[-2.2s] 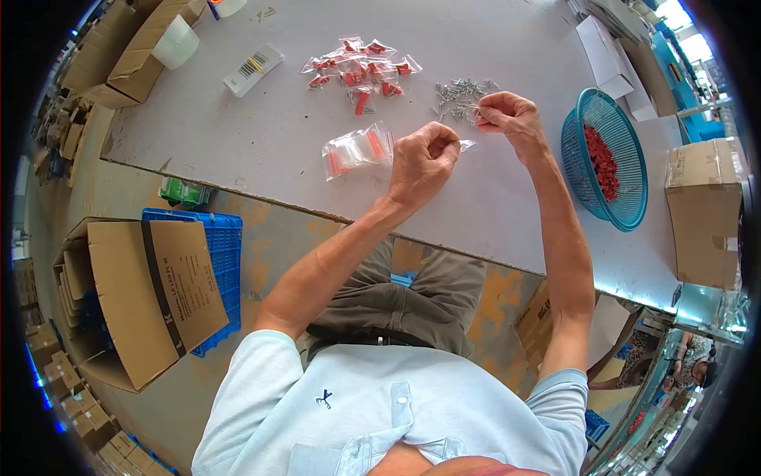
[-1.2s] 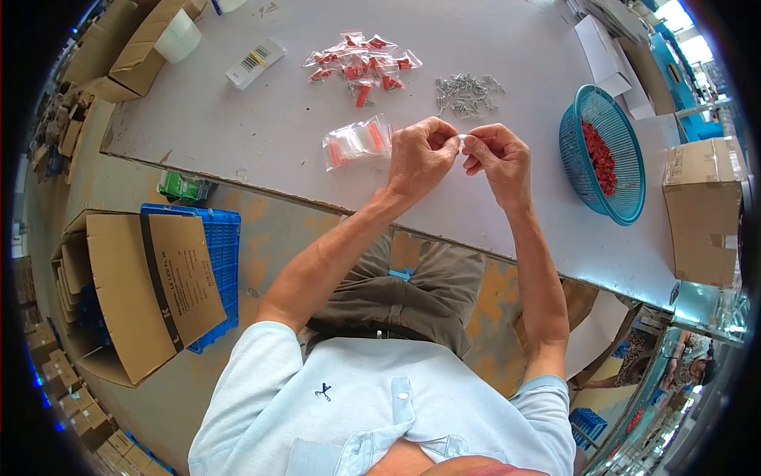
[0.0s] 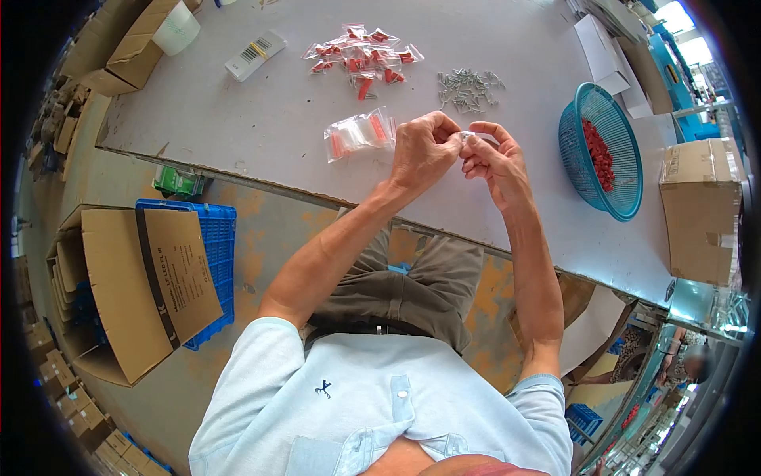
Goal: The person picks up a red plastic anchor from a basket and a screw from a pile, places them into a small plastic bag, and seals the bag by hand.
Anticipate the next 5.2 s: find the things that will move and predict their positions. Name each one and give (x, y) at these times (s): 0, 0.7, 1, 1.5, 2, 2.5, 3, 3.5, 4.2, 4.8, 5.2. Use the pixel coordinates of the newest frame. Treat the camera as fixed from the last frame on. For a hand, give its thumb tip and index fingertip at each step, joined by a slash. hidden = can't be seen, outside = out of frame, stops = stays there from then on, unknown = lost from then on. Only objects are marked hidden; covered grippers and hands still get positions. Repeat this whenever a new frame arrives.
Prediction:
small clear zip bag: (466, 139) (467, 142) (467, 136) (467, 139) (489, 147) (513, 156) (509, 143) (507, 145) (514, 150) hidden hidden
small silver screw: hidden (483, 109) (478, 136) (471, 136) hidden hidden hidden hidden hidden hidden hidden
red plastic anchors: hidden hidden hidden hidden hidden hidden (604, 162) (537, 150) (532, 150) hidden hidden
left hand: (458, 134)/(456, 133) (458, 137)/(459, 134) (457, 133)/(457, 132) (458, 136)/(460, 132) (481, 146)/(484, 144) (503, 151)/(508, 149) (502, 140)/(503, 137) (504, 140)/(502, 139) (508, 144)/(504, 144) (507, 154)/(511, 149) (510, 155)/(511, 152)
right hand: (475, 132)/(472, 130) (487, 112)/(486, 107) (483, 139)/(485, 137) (477, 134)/(475, 131) (544, 156)/(548, 149) (590, 179)/(587, 166) (606, 156)/(607, 154) (539, 152)/(545, 153) (526, 151)/(535, 148) (517, 154)/(518, 149) (518, 155)/(520, 159)

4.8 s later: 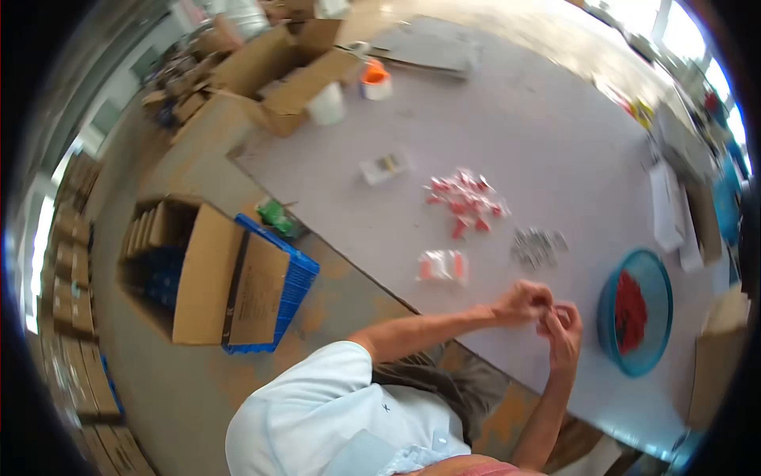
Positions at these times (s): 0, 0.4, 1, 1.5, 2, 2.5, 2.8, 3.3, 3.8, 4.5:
small clear zip bag: hidden hidden (549, 316) (546, 318) (543, 326) (549, 330) (544, 334) (538, 340) (521, 329) (457, 192)
red plastic anchors: hidden hidden hidden hidden (542, 327) (547, 333) (540, 338) (535, 343) (519, 331) hidden
left hand: (545, 309)/(550, 306) (546, 311)/(548, 309) (546, 312)/(547, 310) (543, 312)/(544, 309) (548, 315)/(543, 318) (547, 325)/(549, 320) (545, 329)/(547, 326) (542, 335)/(543, 330) (523, 321)/(525, 315) (458, 199)/(459, 189)
right hand: (552, 311)/(555, 306) (553, 312)/(555, 315) (554, 318)/(553, 320) (550, 320)/(556, 317) (553, 325)/(555, 325) (559, 330)/(559, 331) (555, 332)/(554, 332) (549, 334)/(546, 336) (529, 321)/(527, 323) (489, 280)/(490, 275)

